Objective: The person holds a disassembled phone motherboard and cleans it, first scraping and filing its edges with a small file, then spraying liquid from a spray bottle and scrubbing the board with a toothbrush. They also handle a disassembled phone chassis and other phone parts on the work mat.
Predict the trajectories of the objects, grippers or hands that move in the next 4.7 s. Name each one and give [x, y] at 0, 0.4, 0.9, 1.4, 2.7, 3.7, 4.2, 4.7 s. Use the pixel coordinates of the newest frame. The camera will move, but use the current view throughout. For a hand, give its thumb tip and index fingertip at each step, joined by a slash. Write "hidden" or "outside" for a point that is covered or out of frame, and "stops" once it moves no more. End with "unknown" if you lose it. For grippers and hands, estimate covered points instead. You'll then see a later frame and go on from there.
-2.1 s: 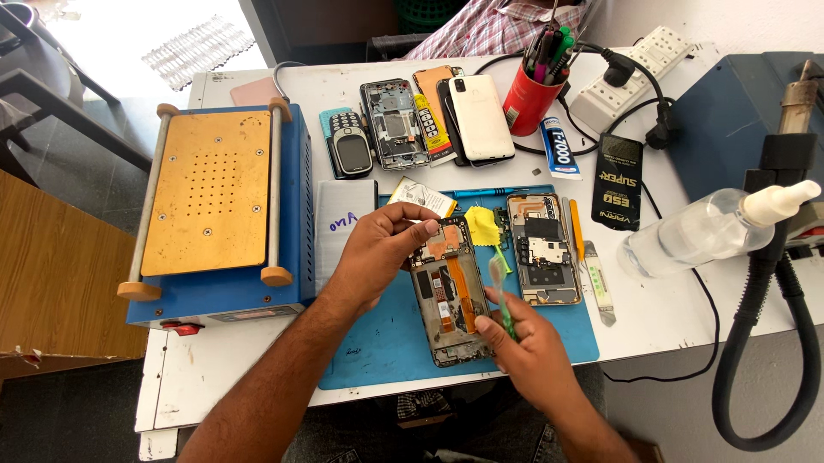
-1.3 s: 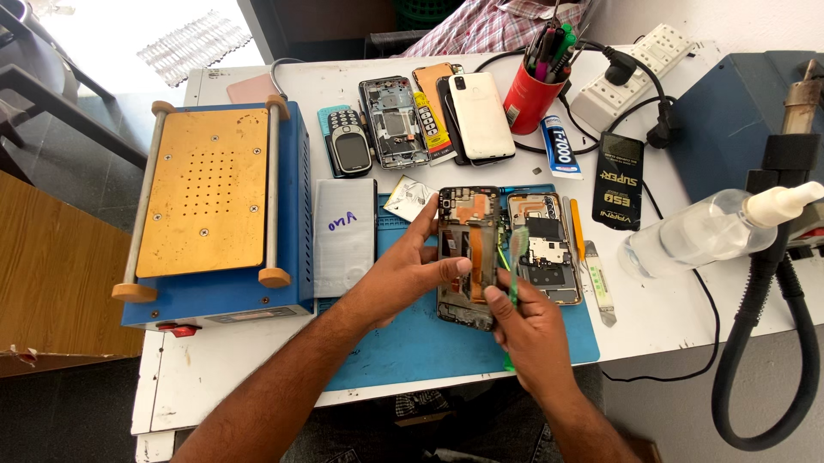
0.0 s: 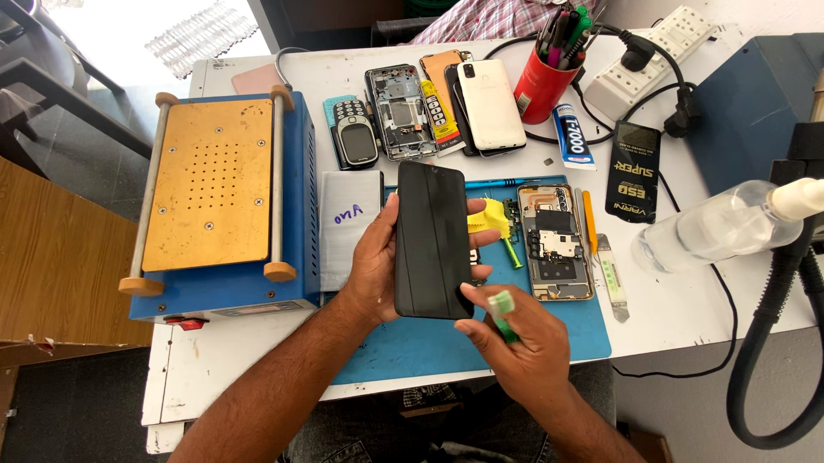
phone screen and frame assembly: [433, 240] [439, 242] [438, 242] [431, 236] [175, 146] [211, 186] stops
green toothbrush: [503, 322] [517, 323] [516, 323] [506, 321] [519, 296] stops
left hand: [391, 194]/[458, 186] [393, 194]/[455, 181] [391, 193]/[447, 175] [389, 194]/[456, 177] [219, 111]/[139, 56] [240, 156]/[191, 133] [201, 190]/[195, 146] [188, 180]/[170, 130]
right hand: [459, 326]/[466, 288] [469, 323]/[477, 286] [468, 323]/[476, 287] [474, 318]/[476, 289] [506, 298]/[503, 280] stops

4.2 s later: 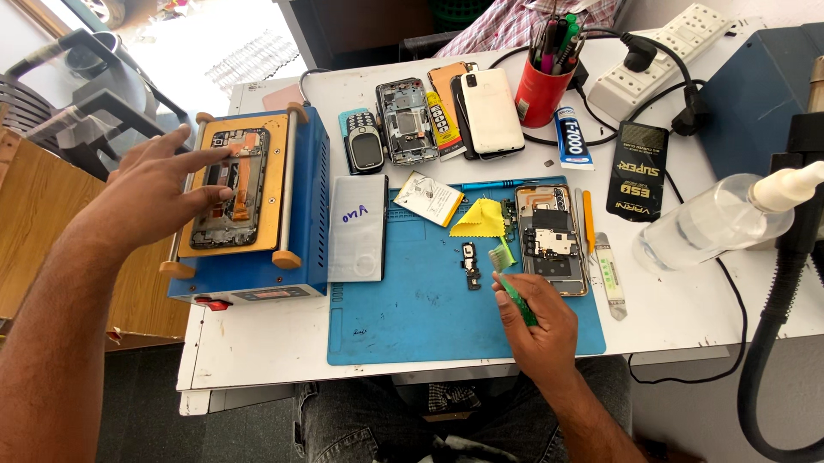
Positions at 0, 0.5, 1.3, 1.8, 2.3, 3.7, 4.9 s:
green toothbrush: [515, 295] [517, 294] [516, 293] [520, 295] [526, 297] [561, 291] [523, 175]
small black phone speaker module: [471, 266] [471, 266] [471, 266] [471, 266] [471, 266] [472, 265] [459, 207]
left hand: [229, 194]/[225, 156] [213, 183]/[200, 142] [360, 321]/[365, 294] [416, 217]/[449, 187] [430, 216]/[454, 190] [479, 265]/[465, 242] [436, 206]/[449, 193]
right hand: [499, 294]/[497, 277] [500, 293]/[500, 276] [499, 291]/[499, 275] [504, 293]/[504, 275] [509, 295]/[508, 276] [534, 299]/[527, 279] [490, 202]/[486, 190]

